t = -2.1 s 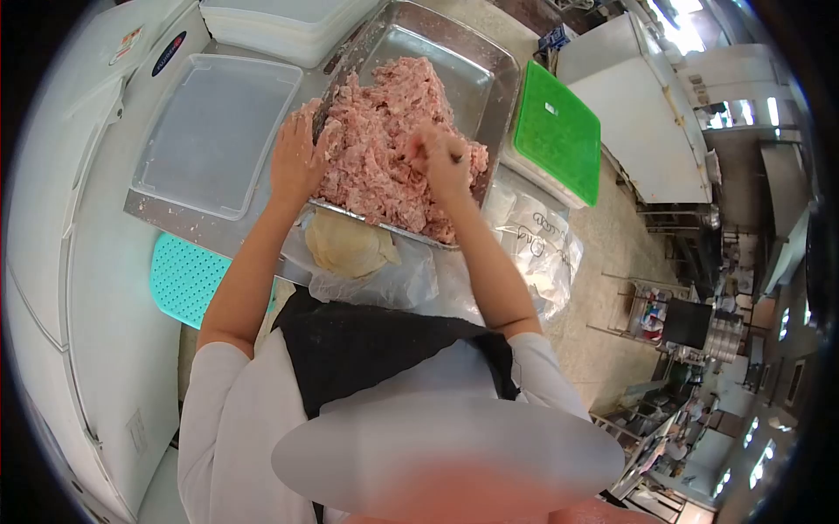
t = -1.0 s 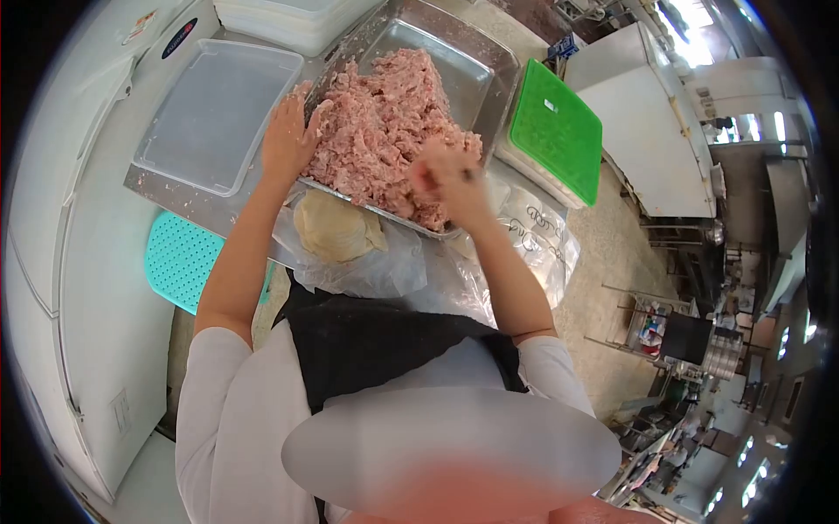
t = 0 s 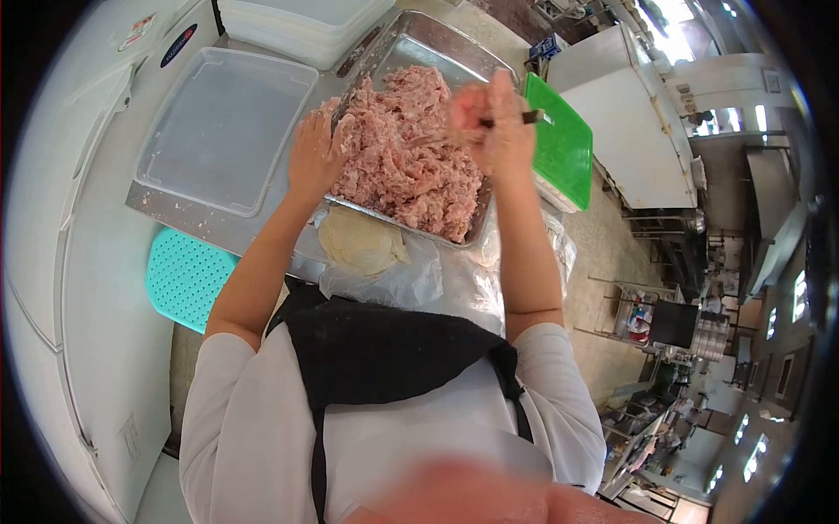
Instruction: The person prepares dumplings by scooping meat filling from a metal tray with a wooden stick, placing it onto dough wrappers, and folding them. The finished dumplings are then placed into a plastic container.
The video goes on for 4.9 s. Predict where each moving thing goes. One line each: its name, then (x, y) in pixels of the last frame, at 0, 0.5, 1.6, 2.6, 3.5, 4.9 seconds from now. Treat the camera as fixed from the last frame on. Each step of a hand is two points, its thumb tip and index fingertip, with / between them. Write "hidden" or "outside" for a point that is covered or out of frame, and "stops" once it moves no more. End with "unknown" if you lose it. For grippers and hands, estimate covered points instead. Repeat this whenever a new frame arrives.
wooden stick: (472, 127) (415, 124) (480, 160) (488, 202) (448, 157) (433, 171)
right hand: (485, 80)/(448, 125) (412, 88)/(399, 126) (471, 116)/(460, 156) (512, 171)/(483, 202) (483, 115)/(449, 141) (441, 136)/(418, 157)

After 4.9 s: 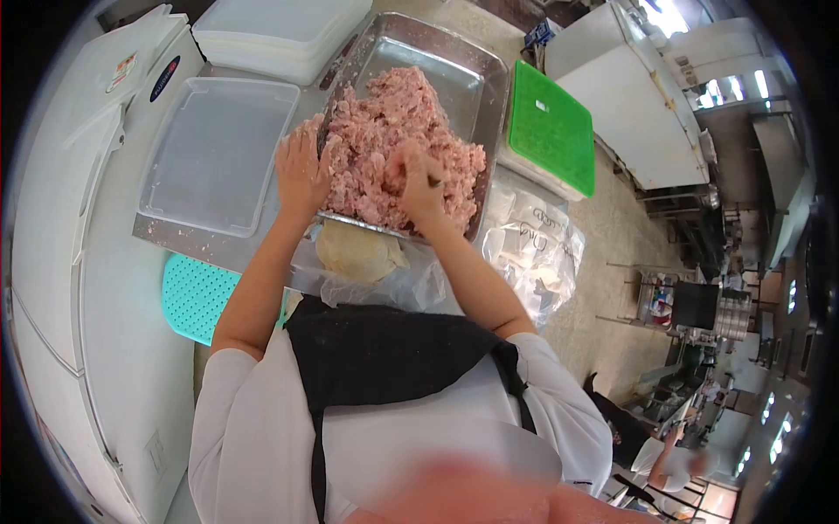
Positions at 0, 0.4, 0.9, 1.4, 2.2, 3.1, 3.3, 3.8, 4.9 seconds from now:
wooden stick: (413, 177) (465, 85) (470, 98) (451, 89) (453, 109) (479, 98) (472, 115) (504, 166) (471, 107)
left hand: (327, 143)/(318, 114) (327, 142)/(319, 114) (316, 141)/(318, 118) (326, 146)/(328, 121) (327, 151)/(328, 121) (348, 154)/(341, 120) (351, 155)/(341, 120) (351, 154)/(341, 119) (349, 154)/(328, 114)
right hand: (416, 139)/(397, 164) (497, 38)/(476, 57) (508, 58)/(487, 70) (482, 39)/(460, 55) (460, 77)/(441, 94) (495, 64)/(475, 84) (486, 81)/(466, 101) (503, 134)/(488, 160) (458, 85)/(456, 125)

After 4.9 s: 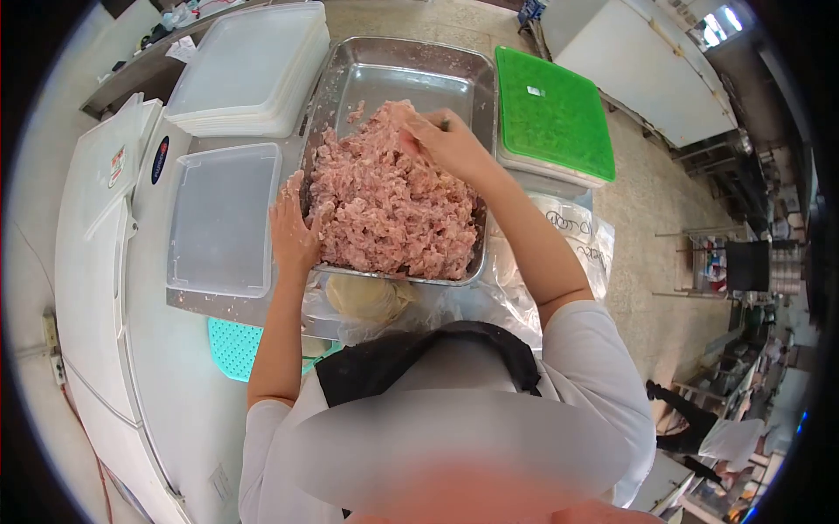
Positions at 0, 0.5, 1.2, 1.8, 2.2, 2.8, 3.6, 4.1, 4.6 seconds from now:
wooden stick: (422, 134) (448, 115) (361, 110) (401, 147) (382, 202) (407, 112) (387, 220) (428, 135) (392, 214)
left hand: (328, 208)/(298, 174) (326, 213)/(305, 177) (314, 214)/(302, 179) (304, 215)/(287, 181) (306, 214)/(291, 179) (307, 212)/(296, 180) (313, 221)/(294, 183) (314, 218)/(300, 181) (309, 210)/(293, 179)
right hand: (396, 117)/(415, 156) (480, 59)/(449, 97) (371, 36)/(366, 82) (415, 92)/(399, 118) (398, 153)/(382, 190) (424, 51)/(411, 76) (392, 171)/(388, 202) (450, 84)/(433, 114) (387, 192)/(386, 219)

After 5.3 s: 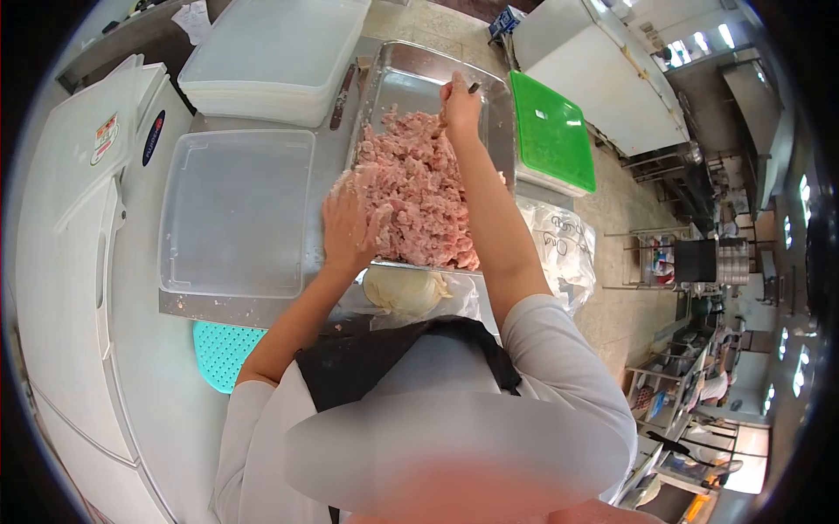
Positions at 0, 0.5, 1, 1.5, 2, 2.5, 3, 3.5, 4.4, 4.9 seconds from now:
wooden stick: (451, 109) (428, 164) (518, 157) (481, 126) (465, 118) (423, 127) (491, 212) (517, 202) (458, 167) (412, 182)
left hand: (382, 207)/(367, 169) (375, 212)/(362, 172) (384, 207)/(374, 172) (394, 203)/(372, 168) (408, 206)/(377, 165) (393, 203)/(371, 166) (391, 205)/(368, 168) (384, 186)/(382, 152) (378, 124)/(383, 97) (363, 103)/(378, 88)
right hand: (456, 73)/(443, 95) (429, 140)/(423, 170) (530, 114)/(507, 151) (476, 77)/(469, 110) (453, 66)/(447, 97) (398, 112)/(406, 137) (484, 200)/(474, 207) (525, 198)/(522, 187) (451, 161)/(451, 165) (422, 190)/(423, 194)

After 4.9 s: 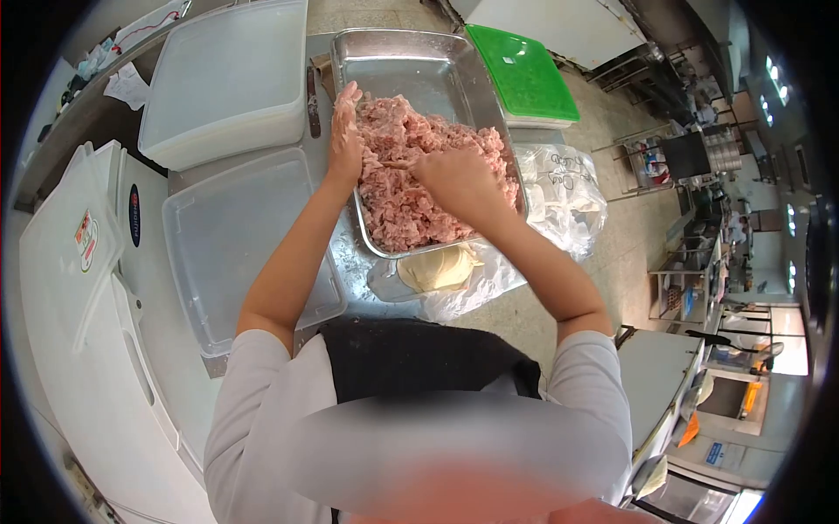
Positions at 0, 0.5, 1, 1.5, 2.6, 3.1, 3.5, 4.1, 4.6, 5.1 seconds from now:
wooden stick: (422, 168) (412, 136) (427, 122) (431, 112) (420, 146) (449, 169) (444, 224) (480, 197) (428, 105) (417, 142)
left hand: (347, 106)/(354, 86) (348, 108)/(348, 84) (348, 111)/(353, 85) (349, 109)/(352, 84) (347, 110)/(349, 84) (354, 111)/(356, 86) (366, 111)/(363, 87) (364, 114)/(363, 88) (350, 111)/(352, 85) (351, 109)/(355, 87)
right hand: (435, 173)/(436, 177) (407, 140)/(410, 143) (447, 126)/(453, 129) (448, 114)/(451, 119) (430, 152)/(440, 146) (473, 174)/(484, 178) (454, 230)/(457, 231) (500, 194)/(516, 202) (428, 106)/(436, 108) (431, 145)/(440, 141)

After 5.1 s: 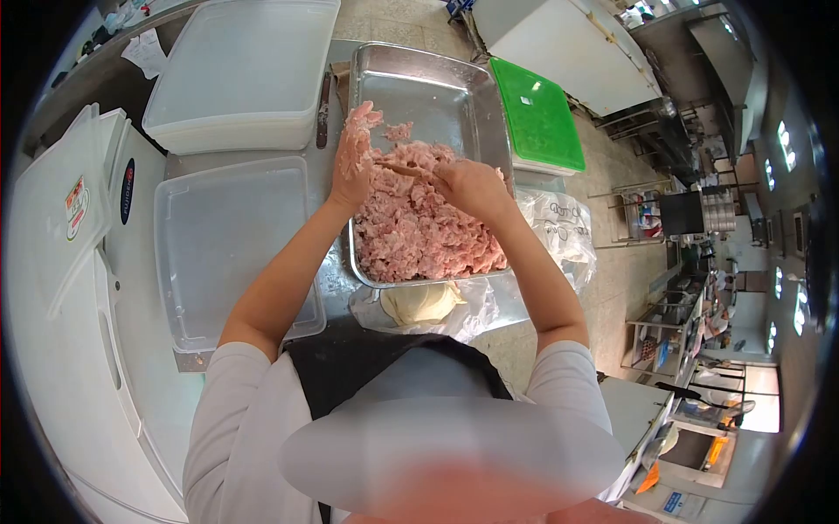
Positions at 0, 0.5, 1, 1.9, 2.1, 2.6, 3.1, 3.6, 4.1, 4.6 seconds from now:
wooden stick: (422, 174) (447, 243) (433, 259) (458, 197) (444, 206) (438, 228) (434, 210) (490, 214) (443, 250) (437, 163)
left hand: (363, 131)/(371, 107) (369, 137)/(374, 108) (379, 138)/(384, 113) (383, 138)/(383, 112) (379, 136)/(384, 113) (384, 137)/(385, 113) (387, 138)/(383, 114) (391, 147)/(394, 124) (388, 145)/(393, 124) (366, 135)/(378, 110)
right hand: (436, 179)/(446, 177) (461, 244)/(475, 247) (440, 266)/(445, 266) (474, 196)/(476, 205) (444, 207)/(448, 214) (457, 246)/(455, 250) (430, 210)/(433, 212) (507, 225)/(510, 227) (464, 262)/(471, 272) (461, 175)/(463, 176)

